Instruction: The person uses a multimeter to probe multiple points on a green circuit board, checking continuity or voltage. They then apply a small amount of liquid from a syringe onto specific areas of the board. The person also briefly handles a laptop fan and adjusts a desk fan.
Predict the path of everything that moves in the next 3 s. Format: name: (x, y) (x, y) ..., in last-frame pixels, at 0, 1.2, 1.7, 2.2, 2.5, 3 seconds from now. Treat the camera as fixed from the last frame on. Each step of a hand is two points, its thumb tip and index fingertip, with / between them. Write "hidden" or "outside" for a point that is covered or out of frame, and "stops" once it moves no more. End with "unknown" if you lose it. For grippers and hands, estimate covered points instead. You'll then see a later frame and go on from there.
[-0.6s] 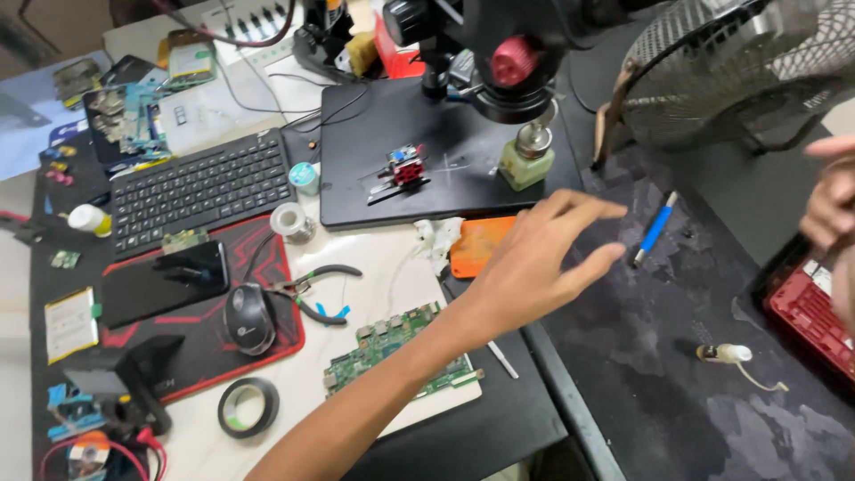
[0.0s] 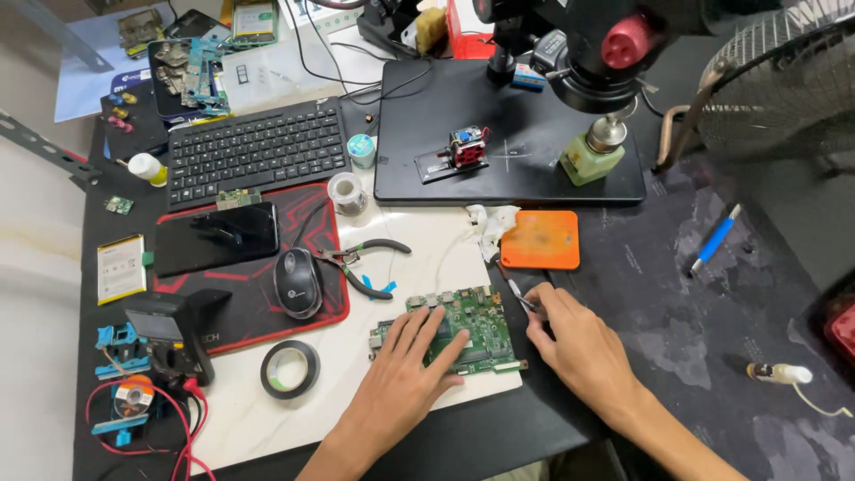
left hand: (462, 380)/(462, 333) outside outside outside outside outside

